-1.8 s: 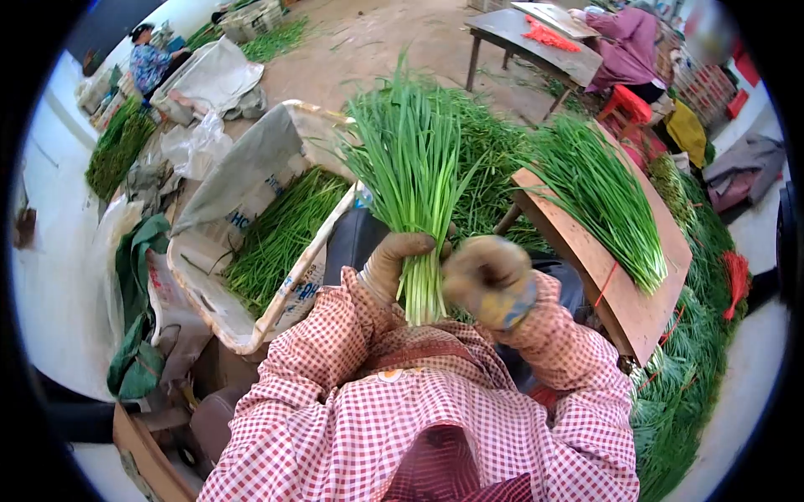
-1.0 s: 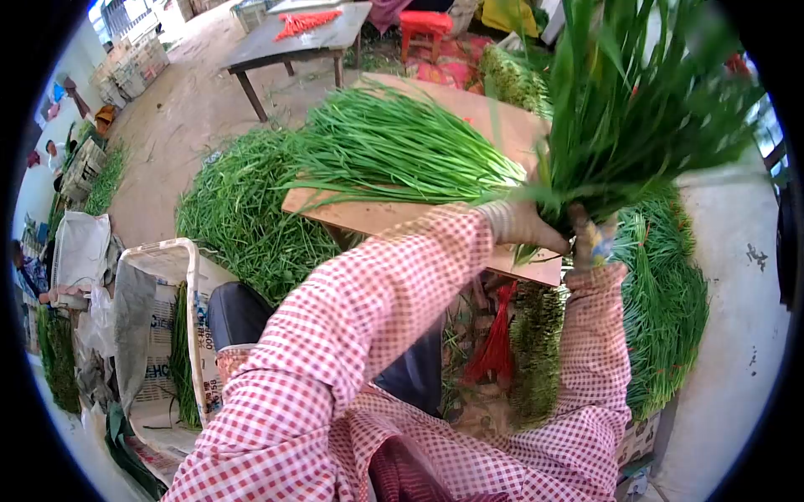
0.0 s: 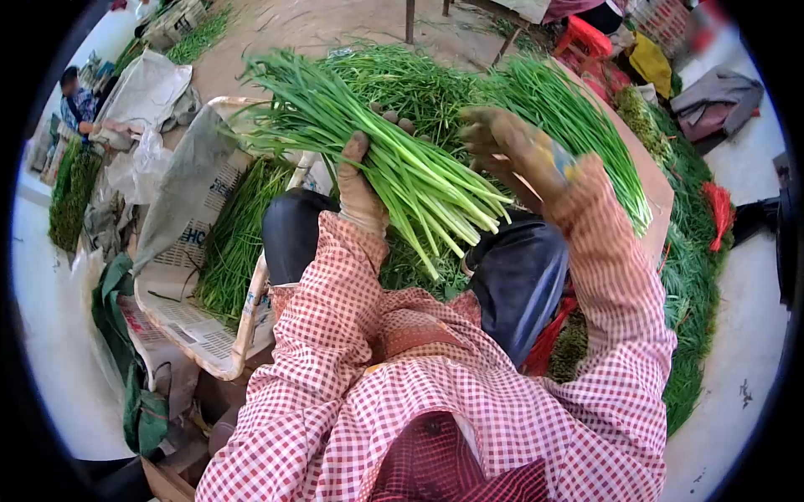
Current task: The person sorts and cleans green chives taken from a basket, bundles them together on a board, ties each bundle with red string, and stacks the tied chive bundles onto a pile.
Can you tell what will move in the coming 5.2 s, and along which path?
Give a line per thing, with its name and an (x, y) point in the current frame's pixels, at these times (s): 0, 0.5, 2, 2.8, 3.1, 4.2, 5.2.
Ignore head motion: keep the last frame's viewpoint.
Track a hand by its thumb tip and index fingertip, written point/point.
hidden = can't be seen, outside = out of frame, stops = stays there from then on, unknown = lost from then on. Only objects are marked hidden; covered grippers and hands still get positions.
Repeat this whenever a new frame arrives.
bunch of green chives: (371, 148) (352, 155) (418, 93) (391, 138) (378, 132) (436, 152) (600, 152)
left hand: (358, 132)/(381, 108) (362, 132)/(383, 125) (444, 190)/(454, 191) (426, 164)/(450, 149) (344, 107)/(369, 92) (391, 153)/(457, 139) (614, 156)/(635, 112)
right hand: (491, 126)/(466, 117) (440, 233)/(461, 203) (459, 168)/(466, 118) (486, 222)/(493, 171) (506, 221)/(496, 141) (518, 238)/(504, 163) (626, 201)/(626, 184)

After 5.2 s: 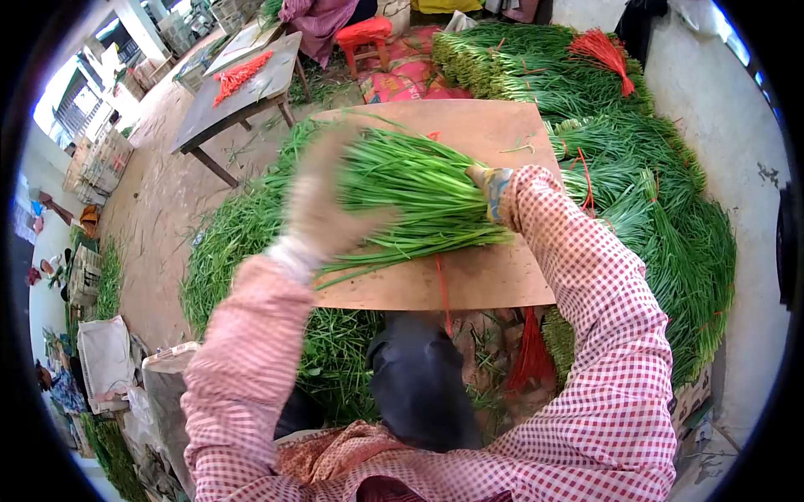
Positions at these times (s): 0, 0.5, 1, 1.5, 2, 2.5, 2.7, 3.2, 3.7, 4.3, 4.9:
bunch of green chives: (396, 182) (398, 188) (392, 190) (363, 200) (337, 187) (337, 195) (335, 194) (355, 200) (361, 203) stops
red string: (443, 289) (443, 289) (443, 289) (443, 289) (443, 289) (443, 289) (443, 289) (447, 283) (434, 266) (443, 271) (441, 274)
left hand: (372, 212)/(346, 137) (443, 243)/(451, 166) (449, 245)/(451, 173) (455, 241)/(447, 180) (447, 223)/(454, 153) (438, 243)/(432, 173) (430, 244)/(431, 170) (431, 241)/(429, 176) (431, 239)/(427, 178) (430, 239)/(440, 174) (433, 238)/(436, 173)
right hand: (466, 201)/(456, 178) (490, 213)/(472, 174) (539, 180)/(540, 155) (451, 212)/(448, 170) (463, 241)/(449, 180) (462, 237)/(450, 171) (462, 237)/(448, 172) (426, 144)/(452, 137) (446, 147)/(449, 148) (458, 309)/(441, 294) (445, 299)/(438, 287)

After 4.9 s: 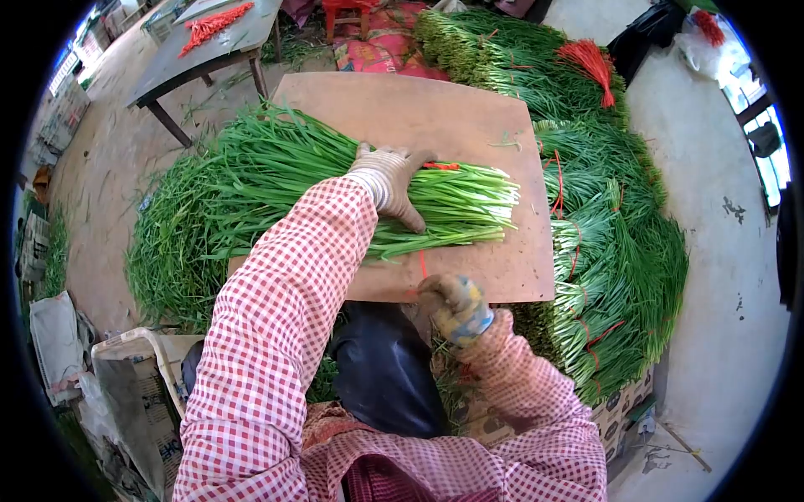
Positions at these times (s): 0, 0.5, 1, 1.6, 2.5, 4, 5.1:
bunch of green chives: (345, 176) (335, 176) (327, 179) (341, 170) (365, 185) (380, 9) (300, 209)
red string: (423, 266) (436, 214) (419, 208) (420, 201) (468, 223) (381, 325) (405, 213)
left hand: (418, 228)/(426, 158) (418, 228)/(423, 156) (417, 229)/(418, 162) (414, 225)/(427, 150) (399, 234)/(427, 164) (444, 306)/(385, 184) (314, 352)/(314, 337)
right hand: (428, 293)/(423, 281) (447, 195)/(454, 150) (422, 173)/(425, 162) (448, 211)/(450, 202) (526, 152)/(512, 157) (408, 286)/(442, 118) (400, 239)/(400, 165)

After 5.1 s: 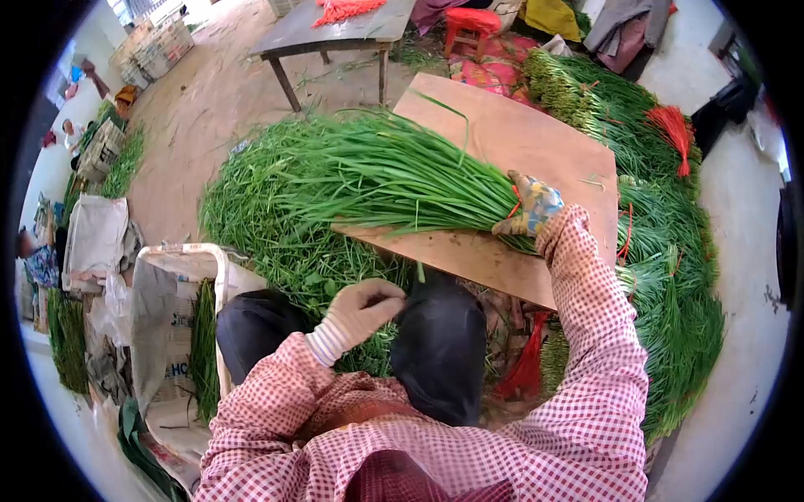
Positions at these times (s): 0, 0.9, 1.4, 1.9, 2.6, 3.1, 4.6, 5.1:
bunch of green chives: (421, 182) (423, 182) (433, 192) (436, 194) (433, 194) (418, 182) (240, 252) (202, 230)
red string: (515, 203) (514, 200) (512, 210) (508, 221) (515, 222) (498, 225) (176, 176) (144, 204)
left hand: (400, 301)/(402, 290) (379, 238)/(378, 235) (498, 275)/(535, 211) (483, 243)/(508, 182) (499, 244)/(513, 191) (495, 214)/(496, 148) (175, 198)/(194, 186) (154, 212)/(170, 197)
right hand: (499, 229)/(511, 171) (500, 221)/(509, 177) (509, 258)/(517, 189) (539, 249)/(540, 240) (535, 218)/(529, 229) (502, 316)/(515, 278) (306, 317)/(319, 286) (380, 354)/(378, 342)

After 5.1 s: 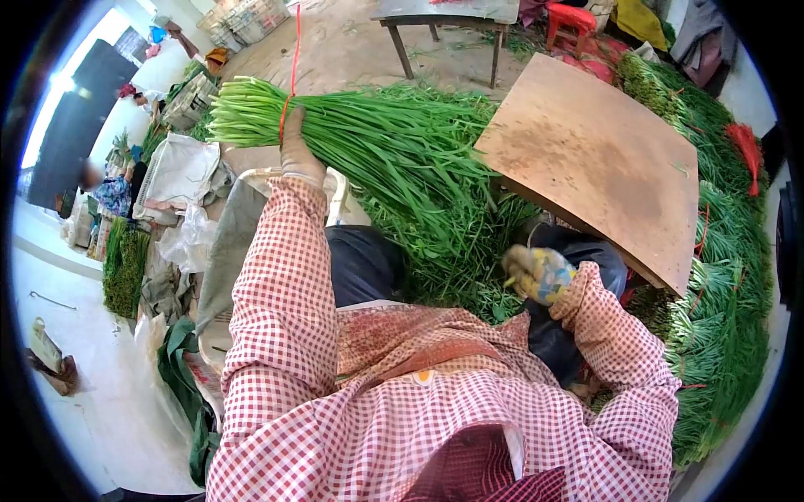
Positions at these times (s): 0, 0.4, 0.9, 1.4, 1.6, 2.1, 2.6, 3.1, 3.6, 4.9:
bunch of green chives: (345, 136) (375, 135) (423, 146) (484, 145) (580, 95) (691, 271) (634, 158) (592, 161) (587, 163) (579, 155)
red string: (289, 100) (366, 99) (507, 140) (565, 156) (545, 131) (679, 266) (639, 166) (608, 178) stops
left hand: (301, 107)/(316, 102) (369, 123)/(372, 112) (397, 151)/(425, 126) (457, 138)/(459, 121) (593, 165)/(580, 86) (672, 317)/(726, 237) (622, 193)/(656, 143) (591, 200)/(618, 168) stops
right hand: (505, 269)/(504, 260) (417, 175)/(429, 153) (481, 199)/(530, 81) (606, 134)/(615, 97) (556, 224)/(614, 167) (657, 270)/(638, 236) (602, 211)/(601, 187) (643, 254)/(654, 248) (650, 235)/(647, 237) (644, 232)/(645, 236)

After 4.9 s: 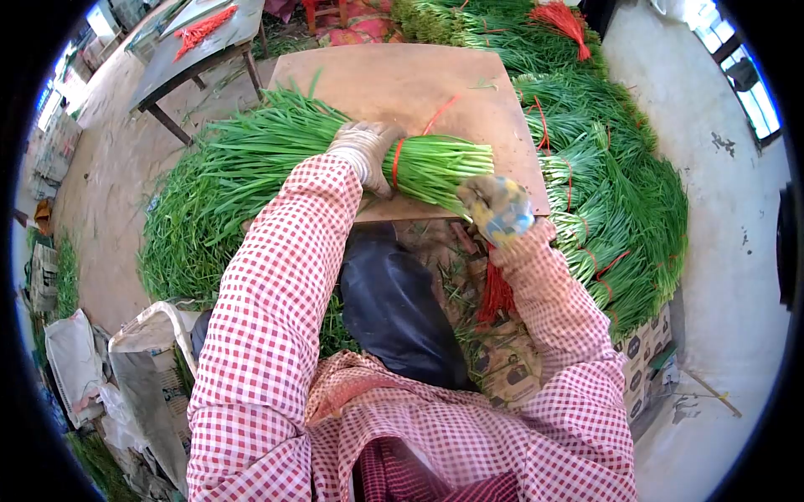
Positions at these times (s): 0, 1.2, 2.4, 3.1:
bunch of green chives: (352, 153) (386, 161) (565, 316) (676, 168)
red string: (398, 158) (395, 159) (571, 308) (667, 152)
left hand: (382, 192)/(399, 135) (391, 194)/(404, 141) (570, 324)/(569, 306) (535, 230)/(553, 185)
right hand: (464, 196)/(468, 195) (473, 331)/(468, 306) (560, 356)/(594, 305) (677, 212)/(698, 179)

